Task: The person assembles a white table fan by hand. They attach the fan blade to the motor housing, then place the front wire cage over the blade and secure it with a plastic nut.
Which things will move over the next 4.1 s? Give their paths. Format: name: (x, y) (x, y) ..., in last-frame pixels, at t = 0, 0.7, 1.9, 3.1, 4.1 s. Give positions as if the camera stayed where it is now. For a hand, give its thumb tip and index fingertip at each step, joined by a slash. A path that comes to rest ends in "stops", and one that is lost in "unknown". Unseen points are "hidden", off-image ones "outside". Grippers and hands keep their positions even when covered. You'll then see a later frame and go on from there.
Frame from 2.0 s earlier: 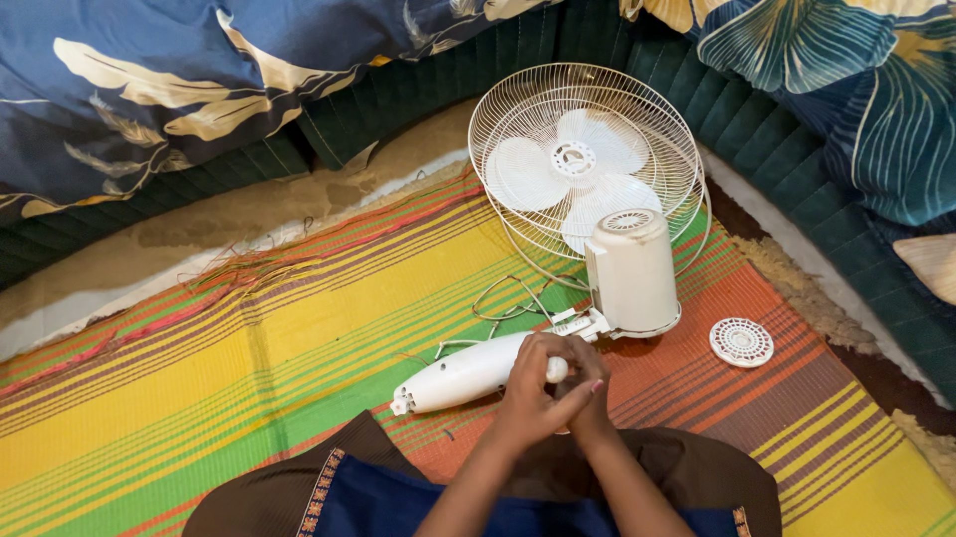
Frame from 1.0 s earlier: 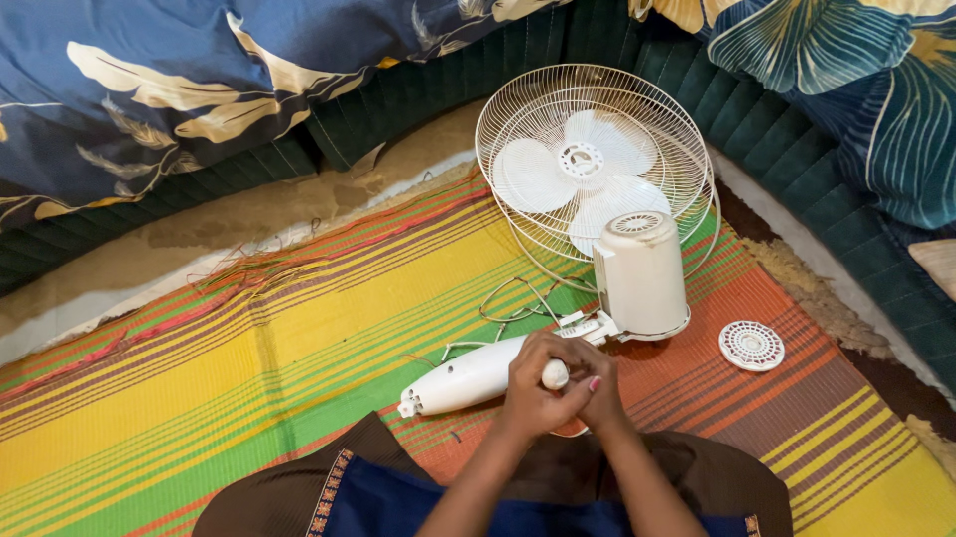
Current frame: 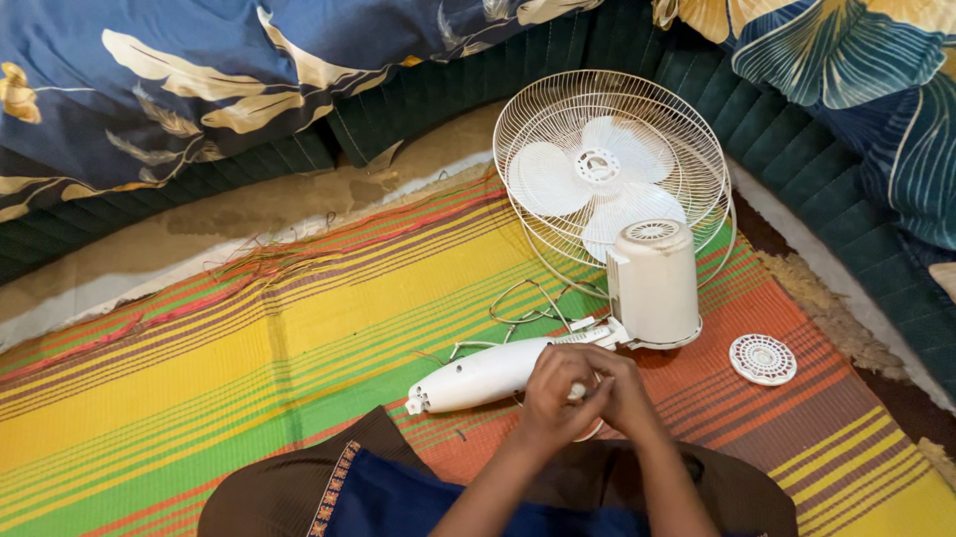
screwdriver with stars-and-stripes handle: (575, 391) (568, 385) (571, 387) (566, 383) (542, 355)
left hand: (609, 381)/(588, 379) (611, 375)/(581, 383) (610, 378)/(577, 370) (603, 397)/(581, 355) (474, 413)/(465, 353)
right hand: (576, 385)/(568, 354) (565, 373)/(564, 353) (562, 381)/(567, 369) (564, 379)/(569, 350) (543, 368)/(565, 350)

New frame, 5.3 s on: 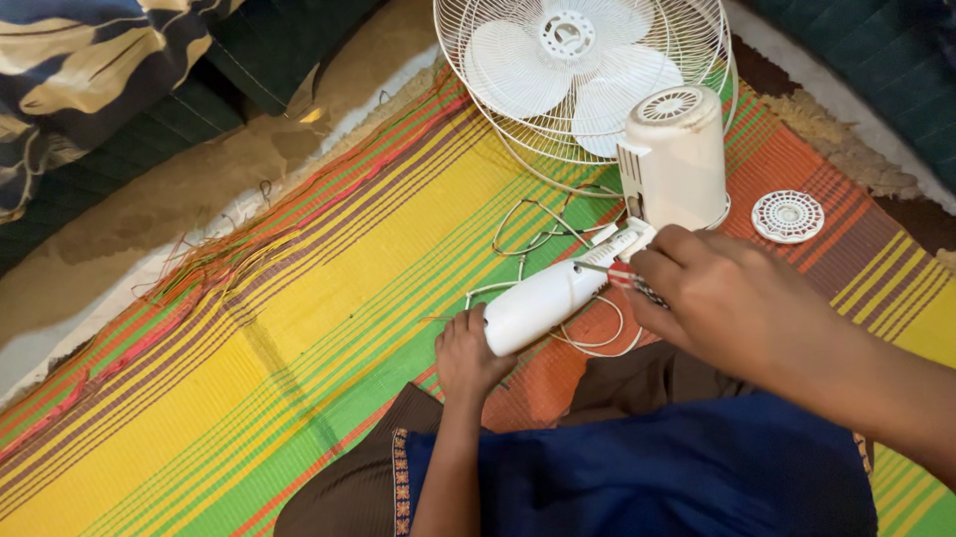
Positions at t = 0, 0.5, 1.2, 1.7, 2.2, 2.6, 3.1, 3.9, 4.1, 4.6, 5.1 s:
screwdriver with stars-and-stripes handle: (626, 279) (633, 280) (602, 290) (587, 276) (600, 287) (596, 292) (599, 288) (600, 296) (610, 297) (628, 334) (686, 382)
right hand: (634, 305)/(637, 266) (633, 301)/(642, 266) (620, 306)/(634, 302) (601, 303)/(620, 290) (618, 309)/(628, 301) (612, 308)/(630, 287) (612, 305)/(626, 301) (618, 306)/(634, 303) (617, 316)/(648, 321) (638, 333)/(637, 363) (712, 426)/(709, 398)

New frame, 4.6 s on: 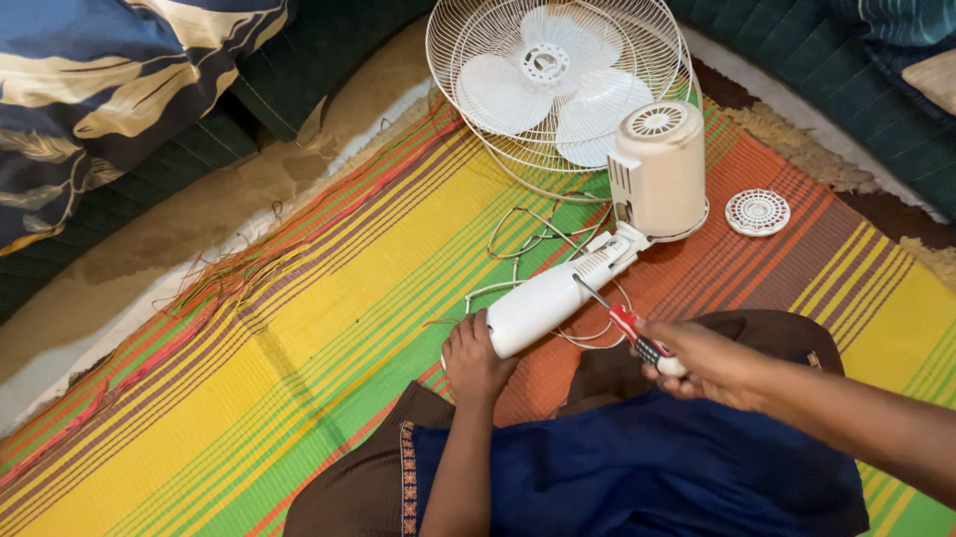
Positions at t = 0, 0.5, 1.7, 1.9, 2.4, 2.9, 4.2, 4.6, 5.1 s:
screwdriver with stars-and-stripes handle: (627, 324) (685, 365) (647, 376) (643, 362) (614, 351) (590, 345) (597, 357) (596, 354) (602, 370)
left hand: (515, 352)/(481, 308) (509, 349)/(480, 309) outside (511, 429)/(489, 388) (502, 366)/(470, 317) (502, 366)/(476, 321) (595, 359)/(584, 328) (615, 340)/(583, 328) (619, 347)/(591, 337)
right hand: (637, 321)/(638, 351) (711, 404)/(708, 380) (671, 403)/(679, 370) (669, 381)/(683, 348) (635, 371)/(640, 337) (605, 363)/(600, 334) (614, 375)/(591, 345) (580, 371)/(607, 340) (604, 390)/(603, 356)

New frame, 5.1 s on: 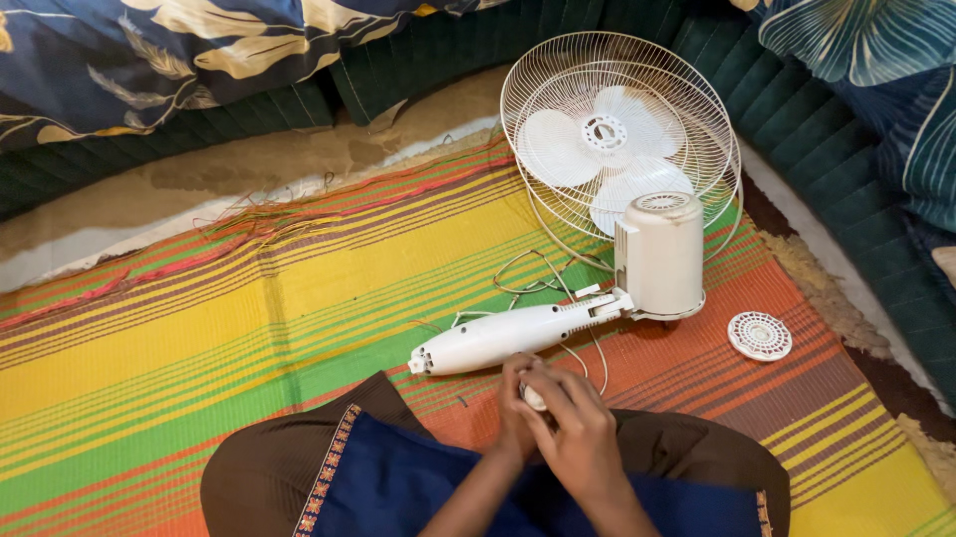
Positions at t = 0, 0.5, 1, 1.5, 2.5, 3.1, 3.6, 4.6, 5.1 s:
screwdriver with stars-and-stripes handle: (532, 394) (523, 377) (531, 372) (528, 360) (526, 375) (524, 382) (529, 382) (522, 375) (524, 385)
left hand: (561, 386)/(540, 368) (555, 385)/(541, 369) (560, 370)/(544, 365) (547, 354)/(536, 349) (552, 366)/(537, 364) (545, 360)/(537, 367) (553, 364)/(539, 361) stops
right hand: (520, 406)/(529, 375) (534, 409)/(526, 378) (527, 395)/(548, 366) (510, 368)/(545, 350) (531, 392)/(530, 356) (521, 402)/(524, 363) (508, 391)/(537, 357) (514, 394)/(531, 361) (525, 404)/(524, 368)

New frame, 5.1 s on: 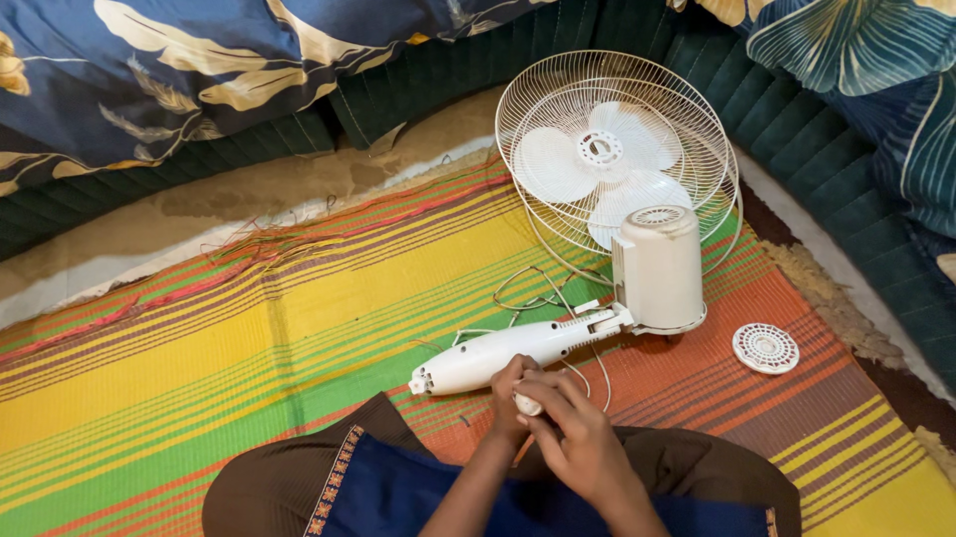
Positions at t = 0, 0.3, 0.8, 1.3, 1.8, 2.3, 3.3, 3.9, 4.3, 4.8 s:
right hand: (525, 420)/(522, 384) (512, 408)/(535, 380) (513, 407)/(532, 377) (525, 417)/(530, 381) (509, 417)/(535, 382) (502, 399)/(539, 375) (530, 430)/(530, 390) (507, 410)/(533, 374) (518, 408)/(528, 374) (532, 424)/(520, 384)

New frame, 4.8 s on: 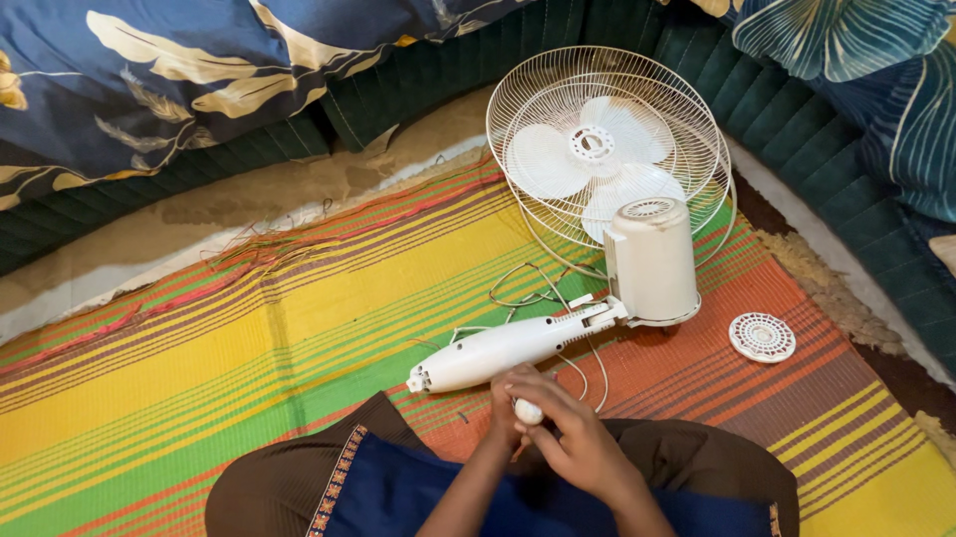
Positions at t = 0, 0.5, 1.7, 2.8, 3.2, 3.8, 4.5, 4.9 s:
screwdriver with stars-and-stripes handle: (526, 409) (521, 408) (522, 391) (498, 391) (508, 392) (494, 396) (499, 418) (500, 410)
left hand: (543, 380)/(543, 386) (546, 399)/(532, 376) (480, 393)/(454, 343) (481, 390)/(453, 342) (509, 411)/(487, 369) (503, 403)/(497, 378) (528, 420)/(512, 386) (527, 422)/(501, 391)
right hand: (527, 427)/(514, 388) (500, 425)/(524, 384) (528, 418)/(539, 376) (501, 411)/(505, 378) (486, 393)/(513, 376) (488, 428)/(502, 389) (483, 434)/(495, 399) (480, 419)/(504, 411)

